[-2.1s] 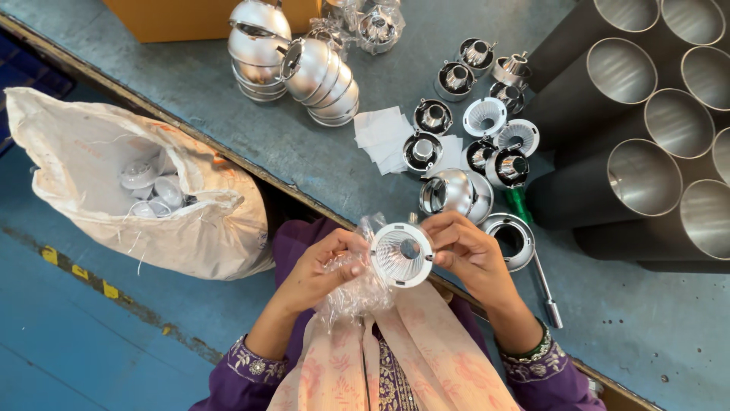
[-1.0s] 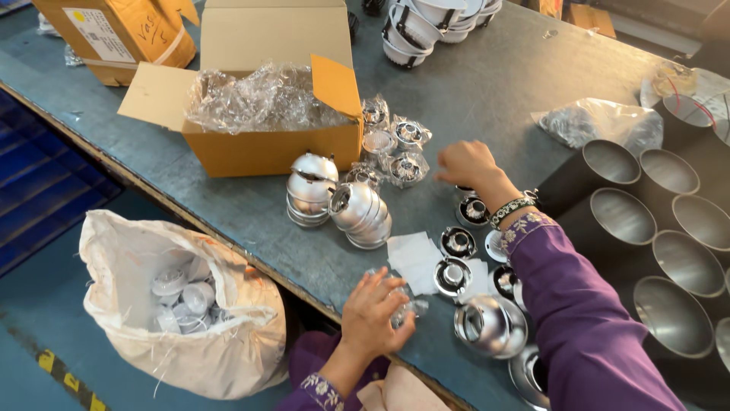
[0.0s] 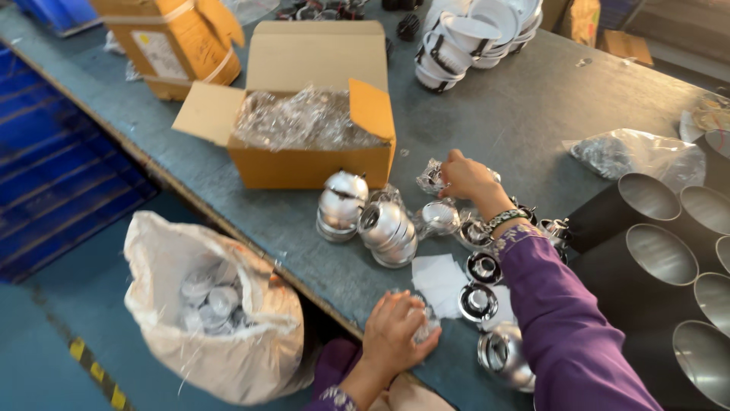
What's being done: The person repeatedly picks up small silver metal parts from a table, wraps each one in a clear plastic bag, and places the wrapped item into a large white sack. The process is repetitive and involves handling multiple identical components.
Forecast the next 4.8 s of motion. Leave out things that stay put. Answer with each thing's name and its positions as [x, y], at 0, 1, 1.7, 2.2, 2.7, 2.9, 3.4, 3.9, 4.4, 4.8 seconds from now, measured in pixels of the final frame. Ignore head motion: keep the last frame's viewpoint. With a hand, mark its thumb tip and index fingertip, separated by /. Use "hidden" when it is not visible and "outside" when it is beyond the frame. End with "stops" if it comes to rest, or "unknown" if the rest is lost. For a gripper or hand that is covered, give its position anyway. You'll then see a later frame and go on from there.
small chrome reflector cup: [484, 178] [480, 314] [436, 391] outside outside outside outside outside outside [414, 408]
small chrome reflector cup: [435, 177] [474, 189] stops
bunch of crumpled clear plastic bags: [422, 325] [412, 378] outside outside outside outside outside outside outside outside
left hand: [436, 329]/[420, 323] [421, 356]/[419, 334] outside/[444, 375] outside/[450, 384] outside/[457, 396] outside/[460, 398] outside outside outside/[461, 403] outside/[412, 379]
right hand: [442, 193]/[446, 181] [507, 298]/[493, 287] [474, 409]/outside outside outside outside outside outside outside outside

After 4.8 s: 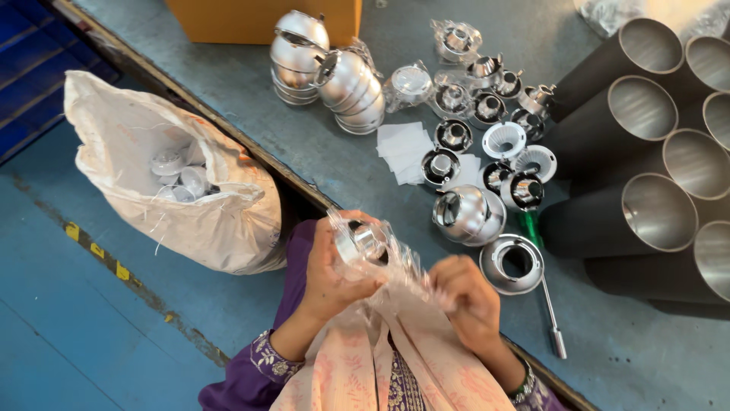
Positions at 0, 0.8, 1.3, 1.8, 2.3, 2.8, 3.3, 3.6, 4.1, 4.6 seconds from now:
small chrome reflector cup: [362, 244] [429, 247] [514, 92] [513, 94] [511, 97] stops
small chrome reflector cup: [452, 98] [452, 98] [452, 98] [440, 81] [464, 35] [577, 149] [433, 258] [399, 282] stops
bunch of crumpled clear plastic bags: [367, 277] [371, 272] [379, 179] [382, 177] [377, 182] [349, 177] [384, 297] [374, 343] [399, 338] [375, 330]
chrome dome-shaped ring housing: [461, 212] [461, 212] [461, 212] [461, 212] [423, 199] [414, 205] stops
left hand: [387, 284]/[361, 220] [386, 287]/[370, 232] [378, 170]/[387, 160] [404, 195]/[387, 181] [389, 177]/[377, 178] [344, 164]/[344, 170] [396, 296]/[397, 233] [415, 342]/[408, 246] [394, 316]/[416, 272] [408, 321]/[401, 257]
right hand: [442, 297]/[444, 298] [454, 257]/[452, 238] [514, 97]/[523, 95] [447, 92]/[467, 81] [464, 55]/[487, 31] [592, 189]/[584, 130] [433, 295]/[450, 255] [404, 316]/[412, 282] [424, 288]/[421, 278] [409, 298]/[417, 272]

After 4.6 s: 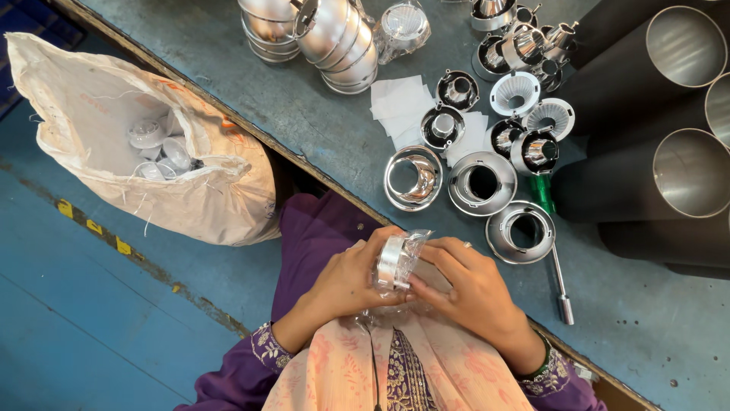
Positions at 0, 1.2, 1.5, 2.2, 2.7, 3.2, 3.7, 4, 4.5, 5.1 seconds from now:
small chrome reflector cup: [395, 264] [404, 281] [405, 288] [380, 283] [393, 271] [394, 265] [455, 241] [529, 79] [448, 24] [450, 44]
bunch of crumpled clear plastic bags: [376, 311] [409, 322] [418, 326] [397, 336] [392, 330] [399, 330] [382, 285] [306, 191] [343, 123] [356, 122]
left hand: [410, 299]/[400, 232] [419, 327]/[403, 237] [424, 320]/[405, 247] [389, 323]/[393, 242] [385, 307]/[412, 231] [387, 300]/[394, 221] [352, 259]/[357, 252] [282, 176]/[269, 162] [347, 145]/[340, 121] [363, 138]/[346, 118]
right hand: [410, 278]/[418, 251] [412, 273]/[417, 265] [425, 273]/[432, 269] [484, 280]/[478, 281] [480, 227]/[478, 225] [415, 292]/[419, 278] [462, 256]/[477, 251] [532, 105]/[539, 97] [450, 29]/[458, 27] outside

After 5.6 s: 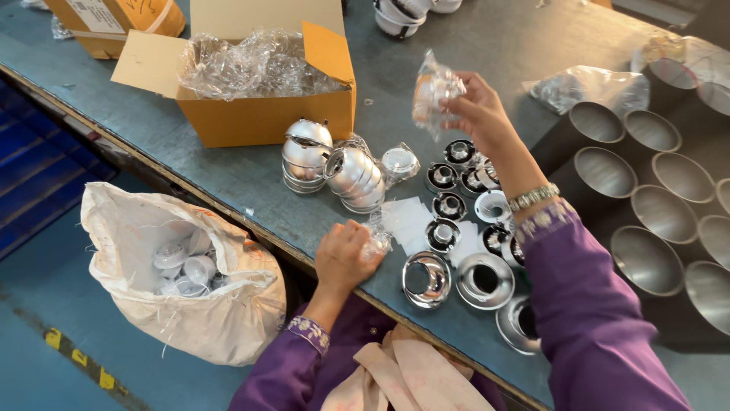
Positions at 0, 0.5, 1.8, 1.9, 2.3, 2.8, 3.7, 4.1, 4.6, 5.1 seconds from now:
small chrome reflector cup: [438, 98] [419, 340] [431, 375] [431, 377] [428, 377] [417, 382] [412, 363] [408, 361] [402, 345] [421, 360]
bunch of crumpled clear plastic bags: [374, 240] [356, 343] [403, 397] [403, 400] [403, 401] [392, 394] [392, 404] [387, 400] [390, 386] [396, 392]
left hand: [378, 249]/[365, 237] [351, 346]/[354, 320] [426, 406]/[426, 343] [429, 409]/[428, 345] [429, 407]/[425, 344] outside/[413, 348] [424, 408]/[414, 332] [421, 400]/[407, 328] [412, 377]/[388, 314] [421, 401]/[409, 328]
right hand: [444, 107]/[447, 81] [420, 364]/[422, 301] [448, 395]/[445, 369] [448, 398]/[448, 375] [451, 392]/[452, 381] [477, 353]/[480, 351] [429, 388]/[434, 364] [430, 378]/[432, 355] [438, 396]/[438, 391] [439, 374]/[443, 361]

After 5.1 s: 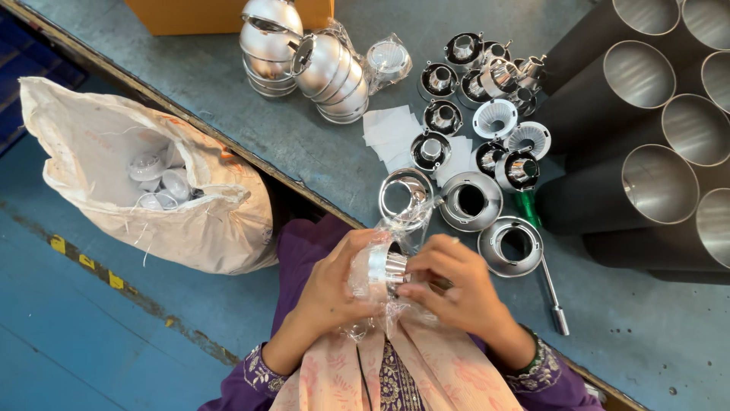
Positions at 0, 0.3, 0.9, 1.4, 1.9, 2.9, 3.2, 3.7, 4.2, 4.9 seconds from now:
small chrome reflector cup: [387, 267] [392, 269] [485, 49] [428, 24] [427, 28] [424, 41] stops
small chrome reflector cup: [388, 59] [388, 59] [388, 59] [388, 59] [400, 20] [389, 251] [389, 262] [399, 264] [385, 256] [383, 250]
bunch of crumpled clear plastic bags: [363, 297] [349, 278] [328, 163] [348, 156] [345, 157] [361, 271] [363, 289] [369, 278] [360, 242] [356, 237]
left hand: [388, 306]/[381, 236] [372, 289]/[355, 245] [320, 171]/[325, 144] [368, 175]/[347, 166] [358, 158]/[344, 162] [394, 298]/[373, 225] [397, 303]/[394, 220] [400, 307]/[400, 232] [387, 288]/[381, 221] [382, 280]/[377, 218]
right hand: [408, 282]/[414, 269] [404, 285]/[408, 274] [502, 67]/[493, 73] [421, 30]/[425, 13] [400, 33]/[397, 5] [408, 222]/[387, 222] [406, 238]/[392, 230] [416, 230]/[417, 214] [397, 268]/[409, 254] [405, 261]/[410, 252]

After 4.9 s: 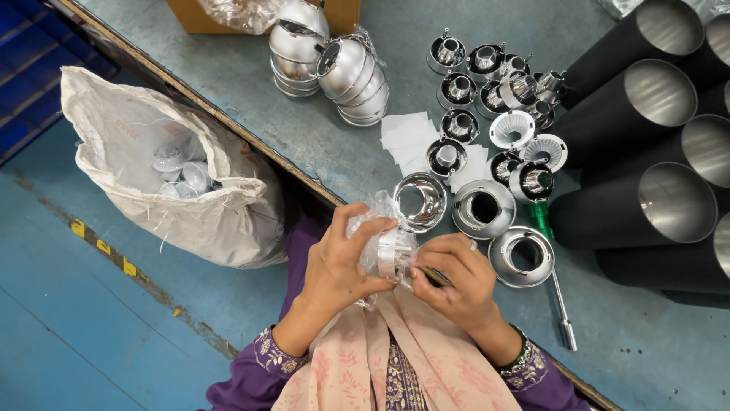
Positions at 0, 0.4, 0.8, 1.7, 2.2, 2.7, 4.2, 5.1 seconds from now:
small chrome reflector cup: [394, 255] [406, 262] [402, 251] [420, 268] [406, 254] [410, 257] [414, 44] [404, 57]
small chrome reflector cup in clear plastic: [362, 38] [362, 38] [362, 38] [362, 38] [362, 38] [362, 38] [362, 38] [385, 20]
bunch of crumpled clear plastic bags: [368, 240] [378, 248] [371, 234] [390, 253] [382, 243] [386, 246] [362, 163] [349, 147]
left hand: [391, 285]/[390, 222] [406, 291]/[399, 228] [401, 282]/[390, 219] [423, 297]/[412, 234] [403, 284]/[403, 223] [403, 288]/[409, 227] [360, 177]/[369, 167] [351, 156]/[344, 144]
right hand: [415, 266]/[421, 258] [444, 263]/[445, 259] [445, 271]/[451, 247] [459, 241]/[442, 241] [418, 284]/[435, 250] [423, 269]/[430, 245] [411, 33]/[416, 27] [420, 20]/[425, 33]

